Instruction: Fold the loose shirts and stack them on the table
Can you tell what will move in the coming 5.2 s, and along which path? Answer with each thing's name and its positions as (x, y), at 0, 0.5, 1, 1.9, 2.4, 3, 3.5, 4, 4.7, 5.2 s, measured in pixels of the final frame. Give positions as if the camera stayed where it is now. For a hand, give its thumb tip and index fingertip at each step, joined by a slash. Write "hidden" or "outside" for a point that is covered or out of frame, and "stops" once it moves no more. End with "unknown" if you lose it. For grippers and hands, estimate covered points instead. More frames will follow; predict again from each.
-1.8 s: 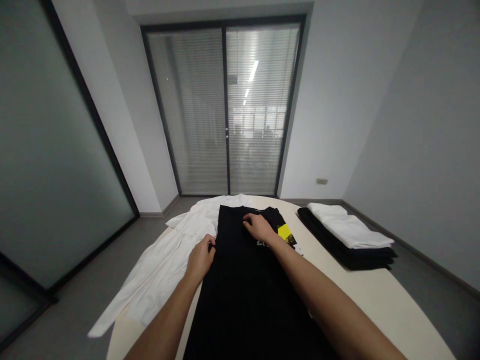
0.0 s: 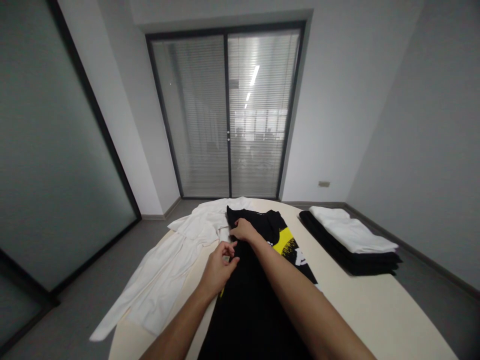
black T-shirt with yellow and white print: (253, 280) (265, 282) (268, 284) (279, 281) (282, 287) (286, 303) (285, 299) (285, 296) (281, 291) (282, 287)
left hand: (236, 258)/(233, 255) (239, 282)/(258, 284) (250, 279)/(256, 284) (272, 323)/(285, 329) outside outside outside outside (286, 349)/(289, 353) outside/(310, 329)
right hand: (232, 236)/(234, 227) (245, 235)/(244, 227) (243, 234)/(248, 222) (255, 241)/(255, 223) (279, 245)/(276, 237) (288, 258)/(284, 250) (287, 258)/(284, 250) (288, 258)/(284, 250) (268, 250)/(268, 249) (269, 247)/(270, 247)

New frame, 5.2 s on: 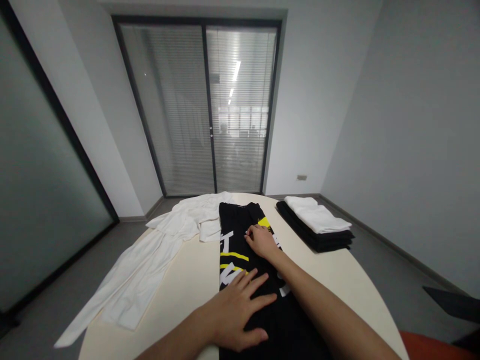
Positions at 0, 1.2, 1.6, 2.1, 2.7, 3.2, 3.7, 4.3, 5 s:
black T-shirt with yellow and white print: (257, 268) (247, 251) (248, 252) (256, 261) (263, 275) stops
left hand: (266, 346)/(277, 298) (244, 283)/(244, 255) (245, 285)/(244, 257) (240, 272)/(239, 252) (261, 301)/(269, 294) (283, 330)/(283, 331) (236, 299)/(241, 300) (222, 309)/(228, 299) (218, 315)/(220, 298)
right hand: (247, 235)/(248, 235) (229, 208)/(228, 206) (219, 215)/(222, 209) (261, 216)/(264, 215) (257, 246)/(251, 241) (260, 244)/(250, 240) (268, 256)/(263, 255) (295, 286)/(305, 283) (299, 294)/(298, 272)

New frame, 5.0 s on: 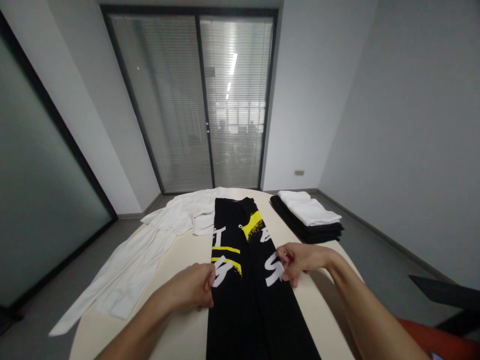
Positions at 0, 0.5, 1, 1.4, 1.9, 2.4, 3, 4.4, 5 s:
black T-shirt with yellow and white print: (249, 267) (246, 262) (243, 257) (243, 257) (243, 258) (245, 263) (244, 264) (246, 241) (245, 240)
left hand: (206, 303)/(208, 287) (216, 261)/(210, 255) (217, 246)/(211, 233) (220, 251)/(215, 248) (219, 255)/(217, 249) (217, 257)/(211, 258) (207, 259)/(214, 249) (218, 230)/(224, 226) (225, 214)/(225, 208)
right hand: (284, 282)/(286, 262) (278, 256)/(279, 247) (271, 244)/(269, 228) (275, 252)/(279, 247) (273, 253)/(273, 254) (270, 252)/(279, 256) (280, 258)/(270, 255) (270, 225)/(263, 222) (264, 210)/(263, 209)

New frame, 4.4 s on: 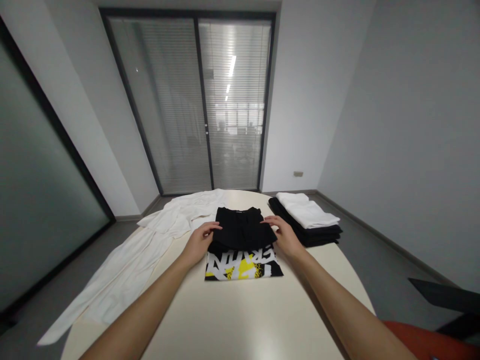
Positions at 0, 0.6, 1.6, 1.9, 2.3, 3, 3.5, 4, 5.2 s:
black T-shirt with yellow and white print: (243, 244) (243, 243) (243, 243) (242, 241) (242, 242) (246, 256) (247, 272) stops
left hand: (215, 233)/(221, 229) (223, 216)/(222, 210) (225, 222)/(223, 211) (221, 243)/(215, 229) (217, 265)/(214, 244) (211, 295)/(223, 269) (205, 321)/(224, 283) (214, 247)/(211, 237) (215, 227)/(213, 215)
right hand: (267, 227)/(261, 224) (262, 212)/(261, 212) (259, 220)/(260, 216) (262, 240)/(274, 246) (269, 250)/(281, 252) (290, 287)/(288, 278) (281, 282)/(291, 281) (264, 236)/(270, 241) (257, 220)/(260, 219)

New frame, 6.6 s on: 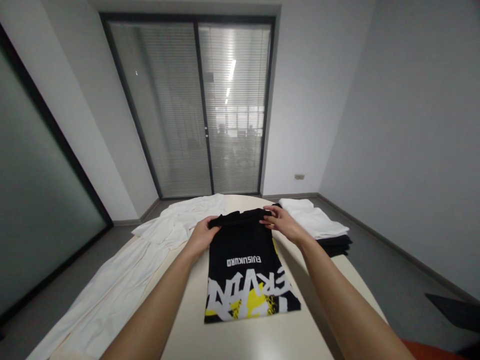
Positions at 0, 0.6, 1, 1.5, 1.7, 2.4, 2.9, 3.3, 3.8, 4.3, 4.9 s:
black T-shirt with yellow and white print: (246, 265) (248, 282) (251, 291) (251, 291) (251, 290) (249, 286) (264, 289) (265, 284) (262, 282) (263, 280) (281, 253)
left hand: (222, 225)/(222, 218) (221, 240)/(220, 237) (214, 307)/(220, 295) (226, 295)/(232, 277) (224, 312)/(233, 269) (221, 277)/(222, 281) (248, 323)/(253, 307) (253, 329)/(263, 294) (250, 309)/(250, 271) (247, 297)/(243, 264) (240, 286)/(235, 260)
right hand: (263, 217)/(263, 210) (275, 247)/(273, 239) (297, 313)/(287, 293) (273, 279)/(279, 283) (269, 308)/(260, 279) (284, 266)/(274, 258) (267, 251)/(274, 258) (268, 256)/(279, 262) (267, 257)/(273, 254) (267, 256)/(273, 253) (279, 229)/(282, 227)

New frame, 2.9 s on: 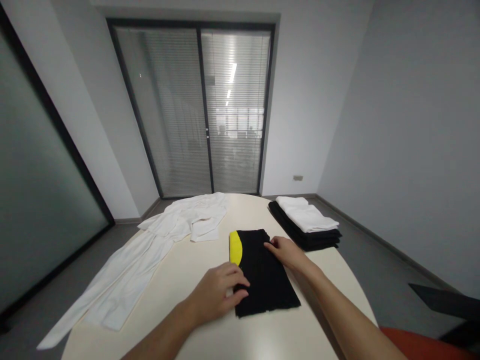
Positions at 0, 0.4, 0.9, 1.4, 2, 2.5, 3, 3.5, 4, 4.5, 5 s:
black T-shirt with yellow and white print: (260, 272) (261, 268) (259, 268) (260, 266) (277, 242) (295, 194) (306, 211) stops
white shirt: (145, 254) (145, 254) (145, 254) (145, 254) (145, 254) (145, 254) (145, 254) (145, 254) (151, 255) (187, 262) (196, 250)
left hand: (246, 298)/(251, 286) (250, 305)/(259, 276) (248, 289)/(248, 258) (245, 281)/(242, 253) (240, 271)/(235, 250) (237, 272)/(237, 250) (235, 271)/(237, 250) (210, 249)/(210, 237) (184, 252)/(194, 247) (212, 262)/(215, 248) (162, 231)/(162, 231)
right hand: (265, 242)/(271, 249) (265, 247)/(275, 252) (264, 247)/(269, 245) (264, 246)/(270, 244) (275, 221)/(278, 220) (293, 176)/(298, 179) (299, 195)/(303, 193) (287, 199)/(288, 196) (255, 242)/(251, 237) (250, 252)/(241, 237) (279, 239)/(274, 237)

